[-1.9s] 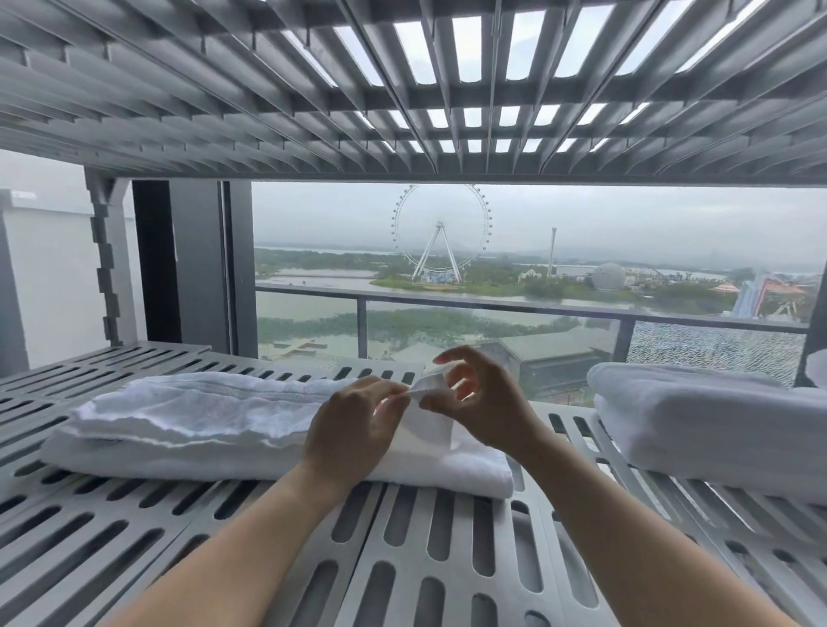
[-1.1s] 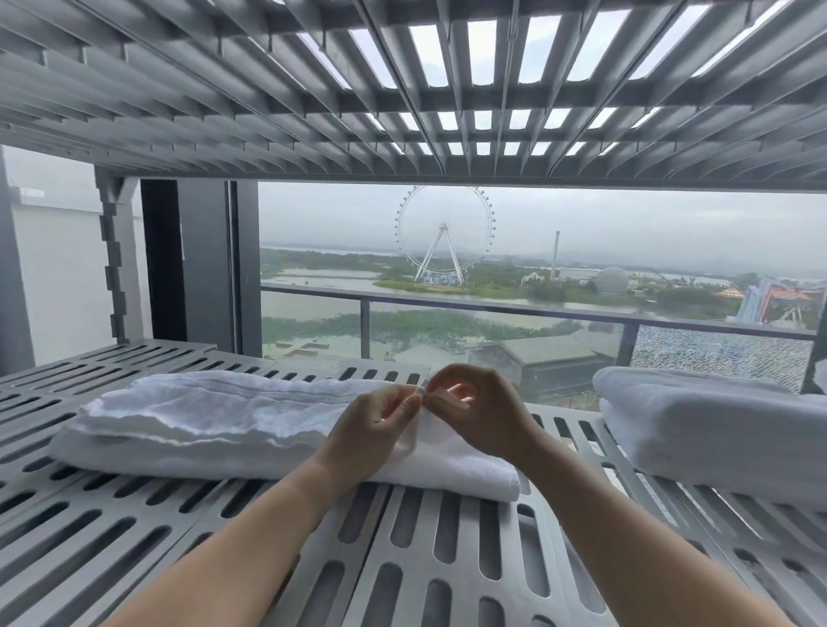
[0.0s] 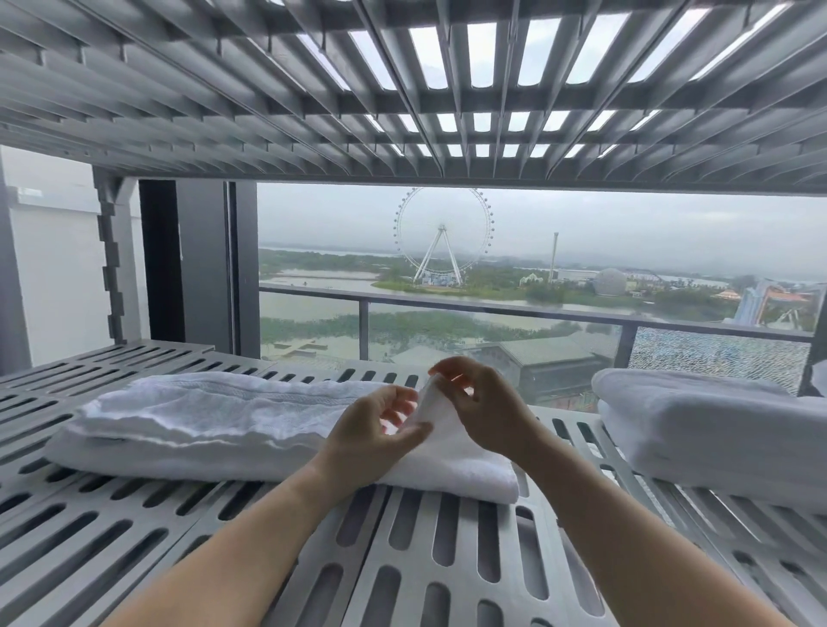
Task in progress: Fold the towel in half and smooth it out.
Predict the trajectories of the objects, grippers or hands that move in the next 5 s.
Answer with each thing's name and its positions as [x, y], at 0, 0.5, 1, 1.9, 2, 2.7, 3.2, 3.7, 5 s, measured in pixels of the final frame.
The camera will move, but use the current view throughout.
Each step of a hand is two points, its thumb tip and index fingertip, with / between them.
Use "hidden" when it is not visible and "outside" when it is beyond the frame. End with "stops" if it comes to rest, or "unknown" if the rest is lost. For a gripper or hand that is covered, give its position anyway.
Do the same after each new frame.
white towel: [284, 433] [283, 431] [283, 431] [282, 433] [282, 432] [269, 439] [282, 435] [278, 439] [260, 442]
left hand: [430, 422]/[422, 403] [424, 407]/[411, 394] [425, 406]/[404, 417] [425, 418]/[401, 410] [425, 419]/[401, 410] [394, 424]/[362, 408] [268, 413]/[270, 414] [198, 408]/[207, 407] [185, 440]/[188, 445]
right hand: [436, 378]/[425, 370] [442, 384]/[434, 371] [448, 391]/[451, 385] [448, 397]/[444, 389] [439, 408]/[434, 389] [408, 412]/[411, 407] [371, 449]/[416, 436] [387, 412]/[434, 432] [354, 418]/[368, 419]

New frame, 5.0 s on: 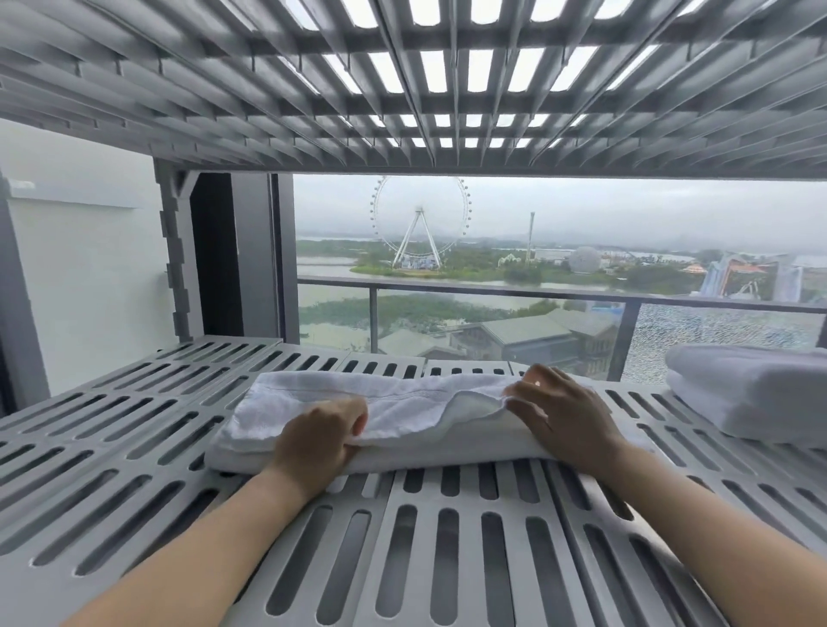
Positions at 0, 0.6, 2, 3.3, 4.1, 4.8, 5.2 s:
white towel: [416, 427] [423, 427] [435, 427] [419, 424] [441, 428] [459, 422] [438, 432]
left hand: [338, 428]/[351, 432] [330, 411]/[332, 423] [335, 411]/[323, 420] [312, 363]/[331, 355] [292, 424]/[331, 399] [268, 441]/[317, 426] [239, 403]/[272, 398]
right hand: [506, 399]/[508, 400] [510, 397]/[518, 398] [353, 434]/[373, 401] [556, 364]/[532, 370] [581, 387]/[535, 382] [415, 421]/[375, 414] [380, 421]/[360, 406]

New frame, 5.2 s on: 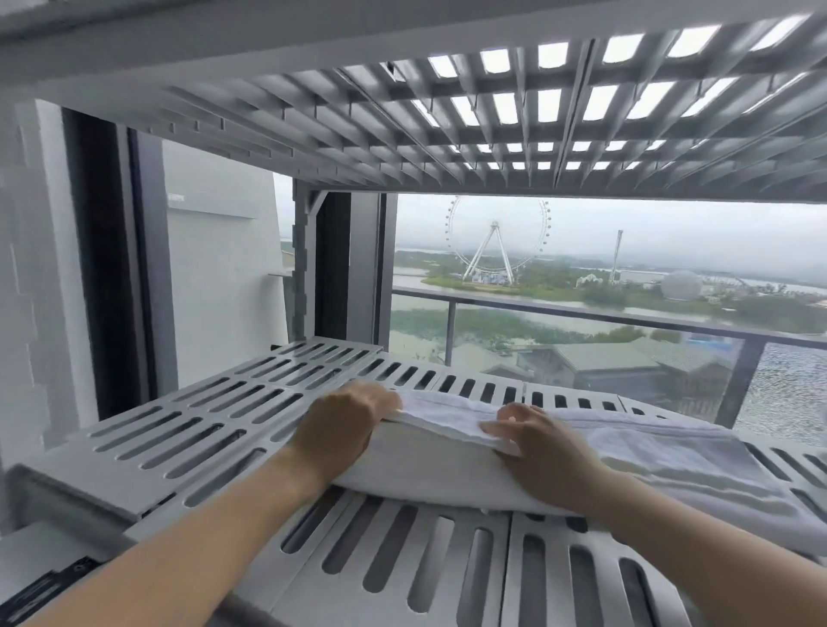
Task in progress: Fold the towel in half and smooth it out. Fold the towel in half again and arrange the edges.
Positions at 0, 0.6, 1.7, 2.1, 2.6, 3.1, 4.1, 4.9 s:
white towel: [562, 463] [548, 468] [483, 458] [518, 463] [528, 464] [519, 454] [516, 485] [518, 468]
left hand: [372, 406]/[399, 405] [356, 417]/[378, 405] [373, 389]/[361, 385] [462, 369]/[459, 322] [443, 390]/[449, 357] [446, 384]/[433, 357] [426, 392]/[434, 386] [435, 374]/[436, 378]
right hand: [497, 442]/[474, 423] [424, 447]/[421, 394] [428, 352]/[442, 346] [449, 378]/[462, 382] [495, 389]/[486, 392] [583, 390]/[589, 373] [593, 412]/[570, 403] [606, 395]/[584, 381]

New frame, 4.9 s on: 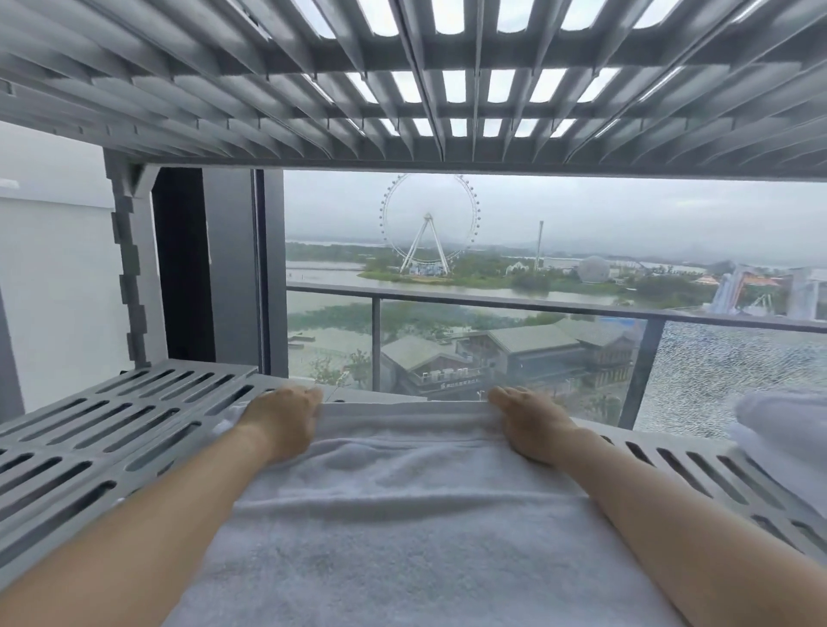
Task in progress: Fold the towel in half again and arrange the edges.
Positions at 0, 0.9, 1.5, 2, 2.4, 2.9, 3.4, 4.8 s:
white towel: [413, 517] [414, 535] [412, 548] [399, 566] [411, 557] [413, 555] outside hidden
left hand: [307, 404]/[312, 407] [319, 433]/[318, 429] [293, 427]/[299, 419] [270, 437]/[258, 427] [230, 421]/[260, 412] [241, 422]/[260, 414] outside unknown
right hand: [515, 410]/[491, 394] [510, 412]/[502, 412] [493, 412]/[504, 405] [526, 430]/[553, 417] [545, 426]/[556, 419] [521, 425]/[536, 426] [521, 541]/[544, 484] unknown

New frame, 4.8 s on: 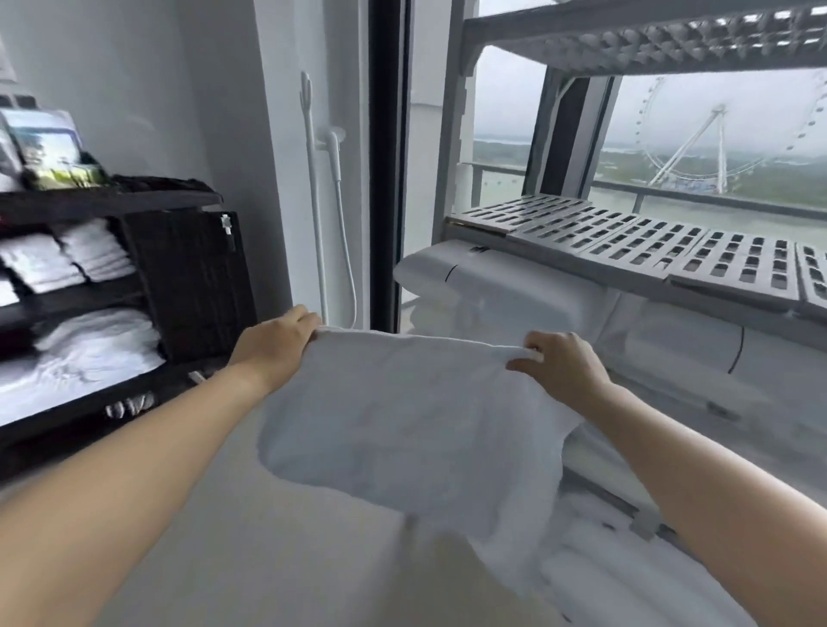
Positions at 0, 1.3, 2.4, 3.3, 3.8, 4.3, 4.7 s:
white towel: [420, 433] [591, 301] [626, 275] [657, 281] [728, 283] [726, 280] [722, 275]
left hand: [307, 331]/[313, 333] [592, 159]/[610, 160] [642, 228]/[655, 213] [648, 245]/[664, 225] [694, 251]/[704, 235] [686, 216]/[697, 221] [678, 216]/[685, 222]
right hand: [508, 361]/[530, 360] [693, 188]/[679, 175] [677, 232]/[678, 221] [720, 245]/[721, 213] [786, 233]/[787, 218] outside [823, 234]/[825, 233]

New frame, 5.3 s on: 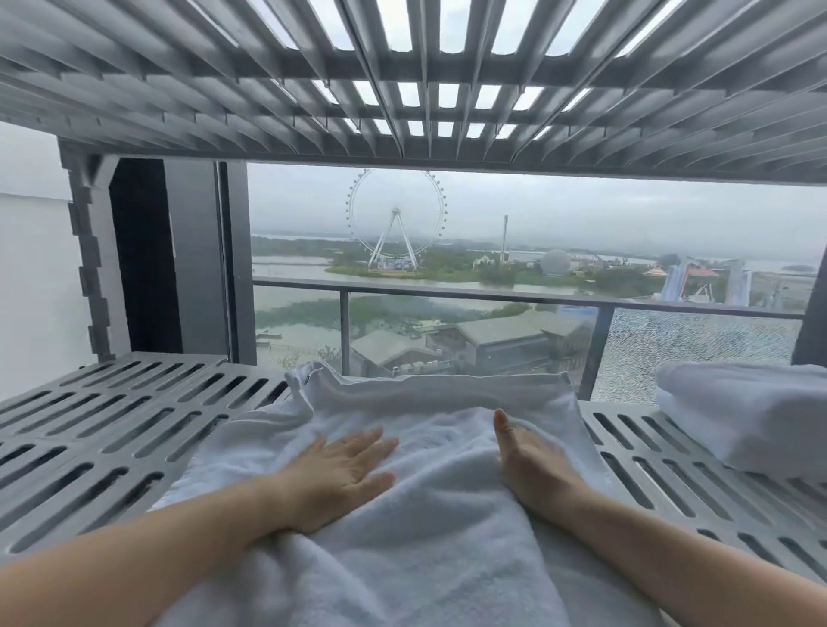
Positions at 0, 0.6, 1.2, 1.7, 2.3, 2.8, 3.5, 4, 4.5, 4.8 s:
white towel: [413, 498] [437, 529] [404, 509] [394, 512] [380, 570] [360, 591] outside outside outside outside
left hand: [391, 479]/[397, 435] [392, 507]/[402, 457] [352, 428]/[333, 406] [362, 456]/[357, 427] [295, 593]/[317, 498] outside/[437, 607] outside outside outside outside
right hand: [496, 415]/[492, 417] [494, 494]/[483, 450] [387, 438]/[392, 418] [377, 457]/[375, 440] [425, 539]/[443, 491] outside/[429, 591] outside outside outside outside

